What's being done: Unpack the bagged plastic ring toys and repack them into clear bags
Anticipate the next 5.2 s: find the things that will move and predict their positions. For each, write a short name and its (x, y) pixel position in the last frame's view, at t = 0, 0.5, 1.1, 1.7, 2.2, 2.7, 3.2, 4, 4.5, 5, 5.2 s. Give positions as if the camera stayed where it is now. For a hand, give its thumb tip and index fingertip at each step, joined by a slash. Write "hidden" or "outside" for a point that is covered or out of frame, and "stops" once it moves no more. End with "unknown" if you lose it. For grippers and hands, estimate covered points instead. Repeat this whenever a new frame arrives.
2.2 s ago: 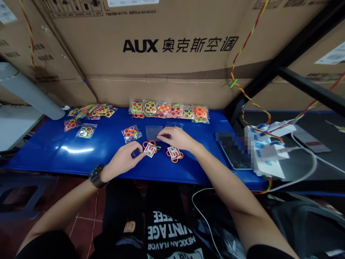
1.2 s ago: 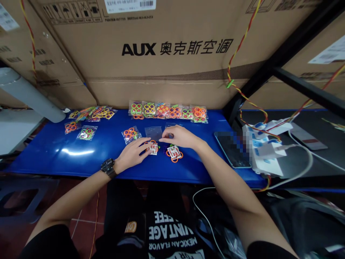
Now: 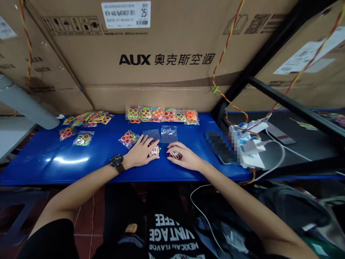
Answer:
orange ring toy: (128, 139) (128, 139) (128, 139) (128, 139) (128, 139) (128, 139) (133, 137) (137, 134) stops
clear plastic bag: (129, 139) (129, 139) (129, 139) (129, 139) (129, 139) (129, 139) (134, 138) (138, 135) stops
left hand: (159, 158)/(160, 141) (161, 158)/(161, 140) (162, 158)/(161, 142) (163, 158)/(161, 141) (162, 157)/(161, 141) (133, 130)/(129, 126) (137, 137)/(131, 132) (143, 130)/(139, 125) (140, 126)/(137, 124) (139, 126)/(135, 124) (141, 128)/(138, 126)
right hand: (170, 158)/(166, 153) (165, 140)/(162, 132) (165, 147)/(163, 139) (166, 148)/(163, 141) (168, 145)/(165, 140) (166, 114)/(165, 103) (149, 133)/(146, 127) (146, 137)/(147, 137) (145, 138)/(144, 138) (144, 140)/(143, 129) (143, 140)/(141, 135)

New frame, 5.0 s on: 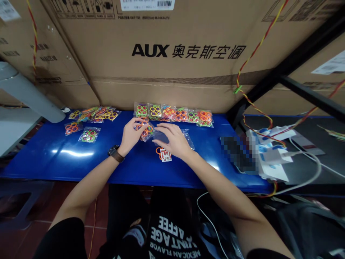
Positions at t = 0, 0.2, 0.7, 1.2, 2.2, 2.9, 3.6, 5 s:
orange ring toy: (146, 132) (148, 133) (147, 134) (146, 132) (149, 130) (151, 131) (151, 131) (157, 132)
left hand: (149, 125)/(144, 123) (151, 127)/(148, 125) (151, 127)/(148, 126) (148, 123)/(146, 123) (148, 124)/(148, 124) (151, 125)/(146, 127) (149, 125)/(146, 127) (154, 129)/(153, 125)
right hand: (154, 140)/(153, 128) (153, 140)/(150, 135) (152, 140)/(150, 140) (155, 138)/(154, 137) (157, 133)/(160, 135) (158, 133)/(160, 135) (160, 130)/(160, 133) (159, 133)/(160, 136)

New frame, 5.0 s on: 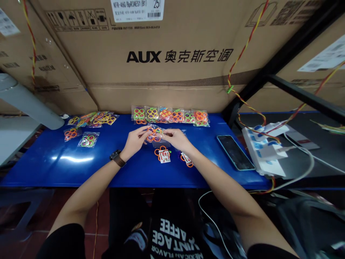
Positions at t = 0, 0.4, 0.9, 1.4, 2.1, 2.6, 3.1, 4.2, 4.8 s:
orange ring toy: (155, 134) (157, 132) (158, 132) (169, 119) (165, 121) (153, 139) (148, 147) (143, 159) (142, 158)
red and white paper card: hidden hidden hidden (166, 122) (162, 125) (150, 143) (131, 151) (140, 157) (142, 160)
clear plastic bag: (151, 134) (150, 133) (151, 132) (136, 136) stops
left hand: (151, 132)/(151, 127) (148, 127)/(150, 128) (150, 129)/(149, 131) (131, 134)/(125, 127) (144, 153)/(145, 143) (149, 141)/(148, 144) (131, 155)/(127, 157) (139, 160)/(135, 164) (133, 148)/(130, 150)
right hand: (157, 135)/(158, 139) (160, 131)/(162, 136) (161, 131)/(163, 135) (172, 119)/(180, 128) (168, 123)/(176, 131) (156, 138)/(157, 141) (151, 146)/(154, 149) (145, 149)/(146, 150) (190, 123)/(189, 126)

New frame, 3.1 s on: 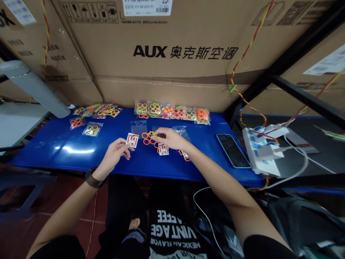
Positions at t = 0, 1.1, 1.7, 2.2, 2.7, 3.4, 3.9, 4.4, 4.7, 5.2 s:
orange ring toy: (149, 138) (142, 150) stops
red and white paper card: (185, 154) (185, 154) (185, 154) (185, 154) (185, 154) (187, 152) (191, 151) (195, 144) (186, 143) (161, 124)
red and white paper card: (132, 140) (140, 147) (143, 150) stops
clear plastic bag: (181, 133) (181, 133) (181, 133) (181, 133) (181, 133) (181, 133) (181, 133) (186, 131) (175, 134) (161, 135)
left hand: (132, 143)/(128, 145) (139, 150)/(135, 153) (134, 138)/(131, 141) (128, 131)/(128, 124) (126, 130)/(126, 127) (127, 123)/(128, 122) (172, 129)/(174, 125) (179, 123)/(179, 125) (166, 126)/(168, 125) (159, 126)/(159, 124)
right hand: (151, 137)/(154, 140) (146, 140)/(146, 142) (191, 118)/(190, 122) (189, 129)/(188, 127) (191, 130)/(192, 130) (186, 150)/(187, 147) (195, 150)/(197, 148) (198, 145)/(198, 143) (190, 143)/(189, 142) (168, 123)/(163, 121)

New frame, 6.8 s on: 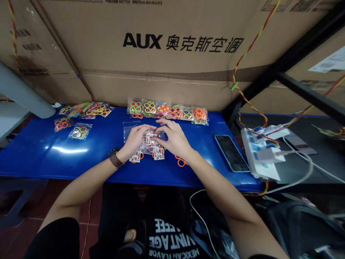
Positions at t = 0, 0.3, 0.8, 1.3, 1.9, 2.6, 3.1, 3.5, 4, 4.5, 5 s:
red and white paper card: (158, 154) (158, 154) (158, 154) (158, 154) (158, 154) (159, 153) (156, 133) (159, 129) stops
red and white paper card: (151, 140) (155, 138) (159, 130) (175, 125) (178, 132) (182, 140) stops
clear plastic bag: (155, 136) (155, 136) (155, 136) (155, 136) (157, 133) (145, 126) (153, 136) (158, 139) (157, 140) stops
clear plastic bag: (150, 142) (154, 135) (159, 130) (175, 125) (181, 133) stops
left hand: (148, 128)/(154, 129) (153, 132)/(159, 125) (156, 130)/(158, 126) (150, 124)/(152, 123) (151, 126)/(151, 128) (140, 114)/(139, 117) (154, 126)/(157, 125) (157, 131)/(159, 129) (154, 129)/(158, 130) (153, 129)/(156, 131) (155, 129)/(159, 132)
right hand: (153, 139)/(155, 134) (157, 134)/(158, 133) (166, 124)/(166, 124) (182, 117)/(180, 117) (167, 138)/(168, 135) (157, 155)/(162, 149) (160, 136)/(155, 134) (167, 128)/(159, 124) (164, 129)/(159, 125) (164, 128)/(163, 129) (164, 128)/(161, 128)

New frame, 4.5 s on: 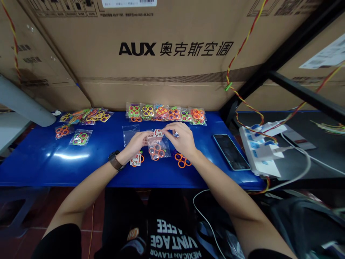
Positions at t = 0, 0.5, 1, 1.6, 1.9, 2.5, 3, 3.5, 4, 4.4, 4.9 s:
red and white paper card: (158, 134) (157, 134) (156, 138) (157, 144) (156, 142) (164, 138) (162, 138) stops
red and white paper card: (136, 160) (136, 160) (136, 160) (136, 160) (136, 160) (136, 160) (136, 160) (134, 160) (137, 155) (142, 132) (143, 133)
clear plastic bag: (130, 133) (130, 133) (130, 133) (130, 133) (130, 133) (130, 133) (130, 133) (123, 143) (125, 139) (118, 143) (125, 146)
clear plastic bag: (158, 145) (156, 144) (155, 143) (154, 141) (153, 139) (160, 136) (156, 135) stops
left hand: (152, 133)/(155, 135) (154, 132)/(158, 135) (153, 131)/(157, 134) (147, 125)/(154, 128) (145, 125)/(152, 126) (132, 122)/(134, 118) (124, 133)/(123, 126) (130, 133)/(129, 134) (133, 130)/(134, 128) (139, 127)/(140, 127) (141, 129)/(146, 131)
right hand: (163, 131)/(162, 132) (162, 131)/(160, 131) (160, 134)/(158, 134) (159, 135)/(160, 131) (160, 132)/(161, 130) (167, 129)/(170, 131) (144, 148)/(146, 145) (134, 161)/(139, 154) (139, 155)/(144, 154) (151, 136)/(144, 133) (155, 132)/(147, 127)

